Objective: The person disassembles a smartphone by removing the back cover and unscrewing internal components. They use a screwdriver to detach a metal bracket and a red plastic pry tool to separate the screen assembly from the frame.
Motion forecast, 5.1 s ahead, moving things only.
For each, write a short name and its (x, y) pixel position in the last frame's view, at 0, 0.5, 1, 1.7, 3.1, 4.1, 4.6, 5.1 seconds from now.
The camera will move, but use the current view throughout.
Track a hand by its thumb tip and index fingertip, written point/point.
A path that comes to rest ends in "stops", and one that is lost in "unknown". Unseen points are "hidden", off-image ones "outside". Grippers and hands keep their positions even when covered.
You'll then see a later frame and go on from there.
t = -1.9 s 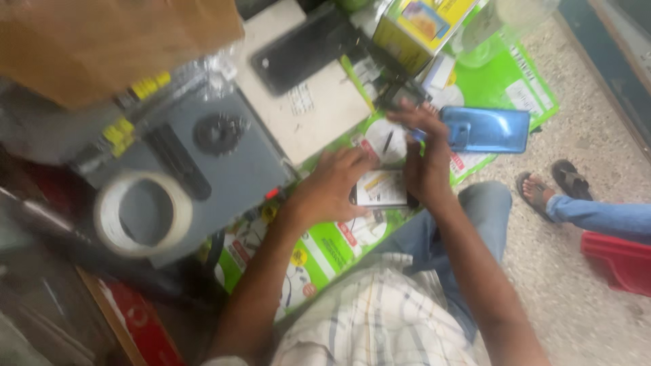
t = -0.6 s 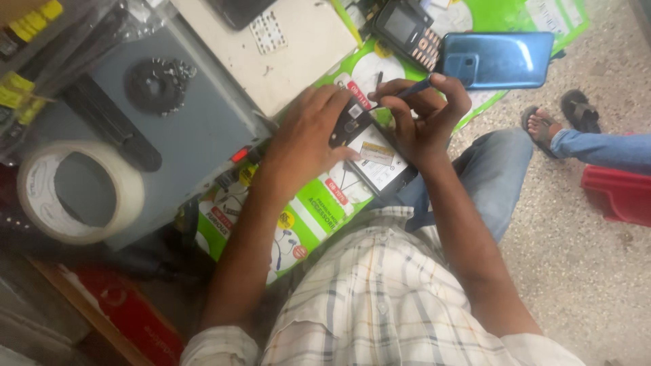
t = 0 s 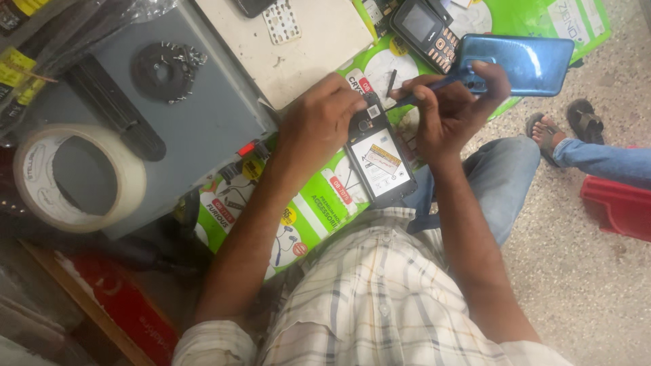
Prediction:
blue precision screwdriver: (427, 89) (416, 89) (405, 89) (399, 87) (413, 101) (398, 108) (414, 107) (413, 109)
left hand: (358, 105)/(360, 105) (347, 98)/(352, 91) (339, 96)/(353, 83) (348, 97)/(362, 84) (368, 150)/(364, 88) (360, 143)/(372, 100) (366, 148)/(367, 107) (367, 147)/(365, 99)
right hand: (420, 87)/(472, 70) (400, 91)/(439, 81) (392, 90)/(426, 77) (396, 98)/(413, 85) (398, 107)/(431, 88) (398, 125)/(414, 108) (399, 122)/(430, 101) (399, 116)/(432, 95)

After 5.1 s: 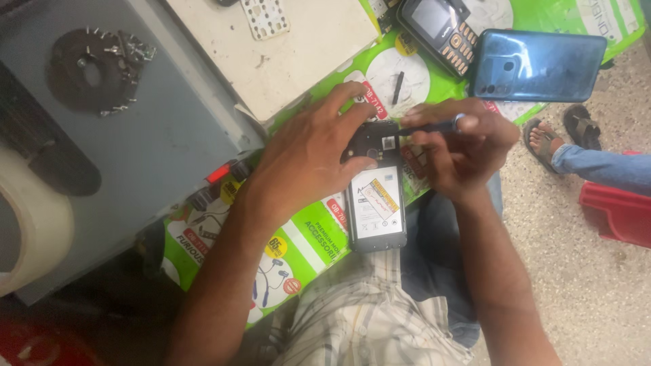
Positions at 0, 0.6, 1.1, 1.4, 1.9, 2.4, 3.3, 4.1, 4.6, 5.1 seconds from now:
black smartphone with exposed white battery: (374, 188) (376, 189) (373, 186) (376, 187) (373, 178) (379, 142) (376, 157) (371, 144) (375, 150) (384, 154)
blue precision screwdriver: (432, 127) (454, 136) (452, 100) (444, 107) (449, 92) (490, 101) (473, 91) hidden hidden (469, 87)
left hand: (371, 167)/(368, 108) (371, 170)/(381, 113) (371, 172)/(370, 115) (372, 164)/(376, 115) (373, 155)/(352, 98) (379, 175)/(406, 81) (370, 199)/(381, 121) (366, 182)/(382, 94) (377, 192)/(393, 110) (380, 193)/(392, 118)
right hand: (412, 133)/(462, 112) (425, 135)/(479, 123) (431, 109)/(494, 85) (430, 116)/(475, 87) (430, 106)/(471, 79) (449, 106)/(542, 85) (441, 98)/(512, 79) (431, 81)/(462, 57) (442, 101)/(479, 79) (445, 107)/(492, 79)

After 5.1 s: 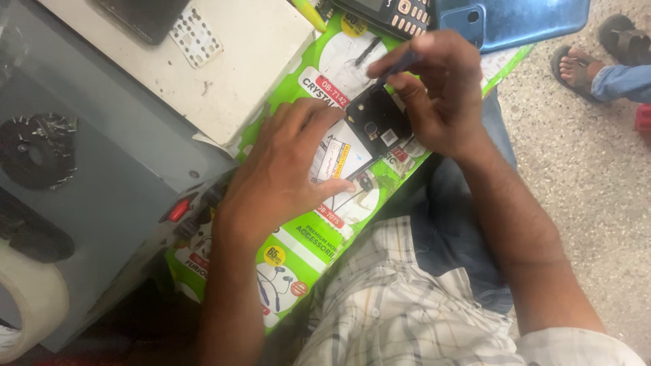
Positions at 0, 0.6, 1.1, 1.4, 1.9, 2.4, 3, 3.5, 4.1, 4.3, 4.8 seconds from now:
black smartphone with exposed white battery: (344, 149) (344, 154) (342, 154) (341, 154) (341, 157) (337, 157) (334, 159) (334, 158) (333, 159) stops
blue precision screwdriver: (402, 64) (402, 73) (404, 69) (421, 71) (389, 91) (376, 96) (351, 109) (365, 102) (359, 105) (365, 106) (346, 120)
left hand: (351, 189)/(342, 112) (342, 164)/(331, 115) (341, 163)/(328, 118) (339, 163)/(327, 120) (341, 164)/(324, 124) (339, 165)/(321, 125) (338, 166)/(324, 121) (338, 166)/(324, 121) (337, 166)/(321, 124) (336, 167)/(321, 126) (335, 168)/(319, 131)
right hand: (390, 89)/(416, 52) (394, 88)/(428, 61) (397, 90)/(438, 50) (400, 81)/(460, 51) (385, 98)/(421, 79) (378, 99)/(409, 77) (358, 117)/(364, 102) (364, 109)/(390, 79) (366, 109)/(384, 87) (360, 112)/(393, 85) (352, 123)/(372, 105)

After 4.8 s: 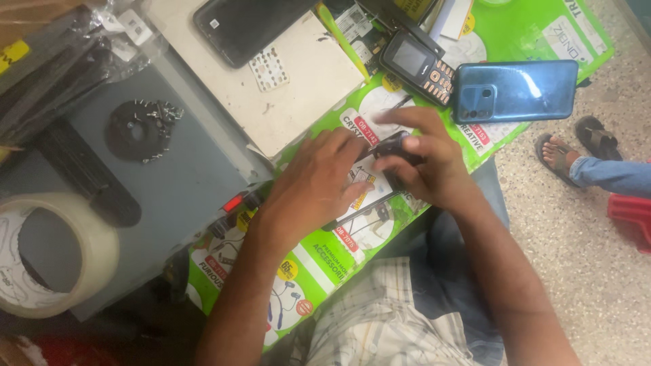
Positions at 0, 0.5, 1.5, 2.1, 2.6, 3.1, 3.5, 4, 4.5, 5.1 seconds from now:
blue precision screwdriver: (387, 148) (395, 142) (430, 119) (423, 125) (415, 127) (413, 128) (422, 127) (446, 128) (440, 109) (425, 143)
left hand: (368, 188)/(361, 155) (368, 189)/(360, 154) (368, 187)/(362, 149) (367, 188)/(361, 150) (368, 188)/(362, 151) (366, 188)/(360, 146) (364, 188)/(360, 148) (359, 162)/(360, 162) (361, 165)/(354, 145) (368, 170)/(359, 164)
right hand: (387, 154)/(415, 136) (399, 150)/(421, 134) (426, 127)/(472, 100) (421, 130)/(460, 100) (417, 131)/(452, 100) (413, 132)/(448, 106) (419, 130)/(468, 108) (433, 130)/(490, 105) (431, 116)/(475, 90) (417, 148)/(459, 125)

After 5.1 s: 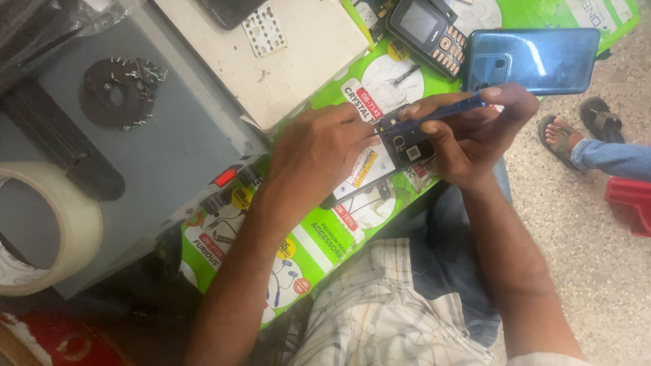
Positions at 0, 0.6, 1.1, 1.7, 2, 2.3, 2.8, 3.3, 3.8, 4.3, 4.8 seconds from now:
blue precision screwdriver: (437, 114) (463, 92) (462, 90) (448, 100) (454, 94) (458, 96) (447, 97) (450, 92) (477, 97) (465, 126) (488, 99)
left hand: (373, 144)/(364, 137) (364, 135)/(353, 107) (369, 151)/(358, 118) (367, 154)/(357, 120) (368, 155)/(358, 120) (367, 154)/(360, 118) (367, 154)/(361, 120) (367, 154)/(360, 121) (367, 153)/(364, 115) (369, 154)/(370, 118) (373, 138)/(370, 140)
right hand: (427, 120)/(478, 93) (454, 98)/(504, 69) (454, 94)/(502, 68) (444, 106)/(474, 87) (444, 104)/(489, 73) (455, 99)/(495, 74) (444, 107)/(489, 78) (444, 106)/(488, 74) (465, 97)/(531, 86) (458, 132)/(516, 114) (484, 94)/(543, 77)

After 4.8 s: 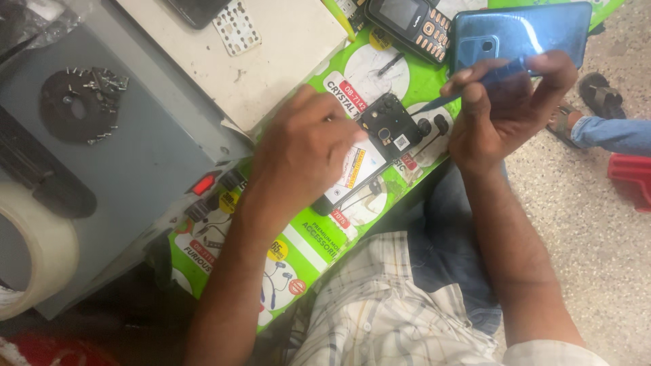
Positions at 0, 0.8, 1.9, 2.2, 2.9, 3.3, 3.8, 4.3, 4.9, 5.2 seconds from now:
blue precision screwdriver: (473, 86) (435, 109) (460, 99) (448, 99) (476, 101) (438, 121) (436, 121) (433, 127) (429, 140) (428, 142)
left hand: (357, 133)/(354, 135) (354, 136)/(347, 115) (357, 140)/(354, 117) (357, 140)/(356, 118) (377, 142)/(367, 138) (351, 127)/(351, 117) (372, 178)/(370, 108) (371, 180)/(360, 103) stops
right hand: (468, 82)/(528, 60) (431, 119)/(466, 99) (445, 105)/(503, 86) (436, 103)/(489, 85) (462, 104)/(518, 76) (421, 128)/(465, 99) (423, 123)/(468, 99) (423, 140)/(454, 108) (416, 153)/(453, 127) (422, 150)/(451, 129)

